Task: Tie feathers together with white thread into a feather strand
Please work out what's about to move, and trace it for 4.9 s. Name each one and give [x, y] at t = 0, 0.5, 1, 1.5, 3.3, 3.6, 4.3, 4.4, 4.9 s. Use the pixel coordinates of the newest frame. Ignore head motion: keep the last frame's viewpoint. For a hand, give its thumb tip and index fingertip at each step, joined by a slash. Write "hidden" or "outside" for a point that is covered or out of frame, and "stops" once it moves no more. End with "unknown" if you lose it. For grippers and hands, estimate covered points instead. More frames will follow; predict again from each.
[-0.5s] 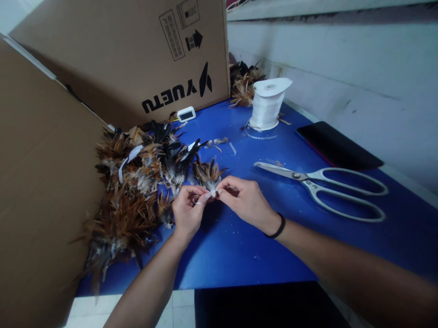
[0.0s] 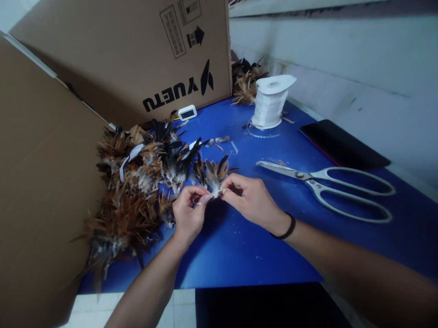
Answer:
brown feather bundle: [214, 176] [215, 173] [208, 170] [203, 172] [193, 170] [190, 170] [169, 167] [165, 166] [164, 171]
large silver scissors: [307, 178] [307, 178] [307, 178] [307, 178] hidden hidden [237, 228] [237, 224] [222, 209]
piece of white thread: [214, 194] [213, 194] [202, 195] [212, 199] [229, 194] [229, 193] [212, 179] [209, 178] [208, 173]
left hand: [210, 196]/[204, 194] [210, 196]/[204, 190] [207, 187]/[216, 195] [211, 190]/[214, 197] [204, 189]/[200, 190] [205, 189]/[200, 188] [188, 184]/[183, 187] [184, 184]/[181, 186] [182, 183]/[184, 186]
right hand: [225, 190]/[223, 195] [225, 189]/[223, 193] [222, 189]/[219, 194] [218, 191]/[214, 193] unknown

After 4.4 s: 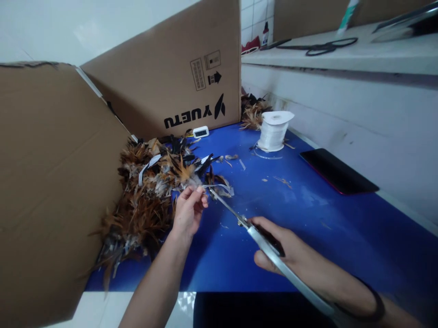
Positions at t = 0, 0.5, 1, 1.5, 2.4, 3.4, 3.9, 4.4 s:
brown feather bundle: [186, 173] [185, 177] [188, 177] [191, 179] [191, 174] [164, 188] [125, 230] hidden
large silver scissors: [248, 226] [234, 214] [232, 211] [233, 212] [260, 198] hidden hidden [274, 198]
piece of white thread: [222, 187] [223, 183] [229, 188] [230, 188] [234, 188] stops
left hand: [203, 188]/[198, 191] [201, 188]/[201, 191] [207, 191]/[205, 193] [209, 191]/[208, 194] [207, 189]/[203, 190] [158, 215]/[154, 212] [116, 244]/[112, 244] [120, 241]/[121, 232]
right hand: [253, 254]/[248, 240] [235, 236]/[235, 221] [231, 230]/[232, 215] [229, 228]/[232, 216] [261, 215]/[263, 201] unknown

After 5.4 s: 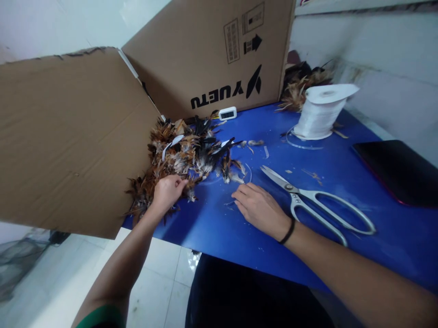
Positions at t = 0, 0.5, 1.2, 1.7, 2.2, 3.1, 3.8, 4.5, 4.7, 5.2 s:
small brown feather: [191, 190] [196, 187] [181, 151] [195, 152] hidden hidden hidden hidden hidden hidden
long dark feather: hidden hidden hidden hidden hidden [233, 155] [240, 159] [249, 155] stops
fluffy gray-brown feather: hidden hidden hidden hidden hidden hidden [227, 166] [203, 162] [200, 161] [200, 181]
left hand: [186, 181]/[182, 186] [187, 197]/[186, 199] [183, 159]/[177, 159] [191, 160]/[187, 162] [229, 178]/[222, 176] [209, 168]/[210, 168] [232, 178]/[230, 183] [215, 167]/[211, 169] [210, 163]/[206, 166] [196, 157]/[191, 148]
right hand: [237, 200]/[235, 201] [237, 201]/[235, 202] [236, 199]/[234, 202] [237, 197]/[235, 200] [237, 196]/[238, 200] [237, 158]/[237, 162] [231, 168]/[236, 171] [239, 161]/[241, 165] stops

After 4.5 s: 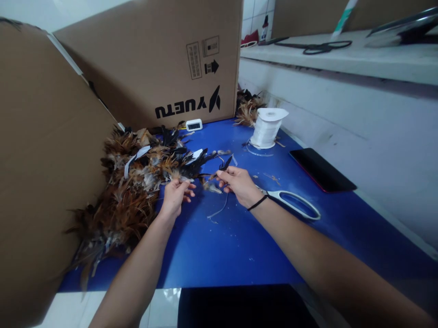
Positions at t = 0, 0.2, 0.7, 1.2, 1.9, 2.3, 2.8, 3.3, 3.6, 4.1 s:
long dark feather: [225, 166] [226, 165] [224, 167] [217, 171] [212, 175] [185, 174] [117, 195] hidden hidden hidden
fluffy gray-brown feather: [179, 177] [176, 176] [179, 198] hidden hidden hidden hidden hidden hidden hidden
brown feather with pale base: [211, 187] [211, 187] [211, 187] [211, 187] [211, 187] [211, 187] [212, 172] [208, 188] [196, 192] [208, 185]
left hand: [192, 181]/[188, 184] [187, 177]/[182, 180] [172, 172]/[164, 162] [208, 190]/[208, 190] [203, 187]/[203, 190] [179, 174]/[181, 175] [112, 178]/[118, 178] outside [198, 200]/[200, 205] [206, 193]/[207, 196]
right hand: [217, 172]/[219, 176] [216, 172]/[219, 176] [216, 173]/[219, 177] [210, 178]/[216, 185] [213, 180]/[214, 184] [217, 188]/[217, 191] [221, 178]/[219, 178] [213, 180]/[211, 176] [200, 205]/[194, 199] [212, 184]/[213, 189]

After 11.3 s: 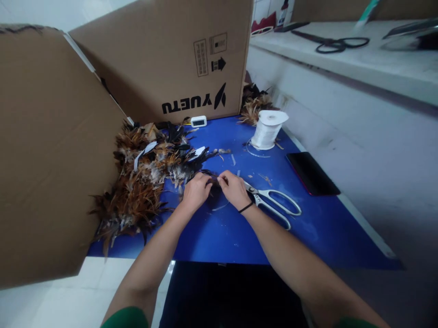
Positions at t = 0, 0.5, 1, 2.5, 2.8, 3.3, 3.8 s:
brown feather with pale base: [213, 180] [215, 178] [213, 178] [216, 168] stops
slender black feather: [208, 173] [222, 164] [212, 168] [235, 164] [236, 168] [237, 171] [234, 174]
left hand: [211, 185]/[213, 180] [208, 178]/[212, 177] [203, 176]/[208, 174] [216, 178]/[216, 184] stops
right hand: [220, 178]/[218, 181] [225, 170]/[226, 169] [217, 177]/[220, 179] [222, 170]/[225, 170] [220, 172]/[223, 170] [221, 174]/[221, 172] [220, 175]/[219, 174]

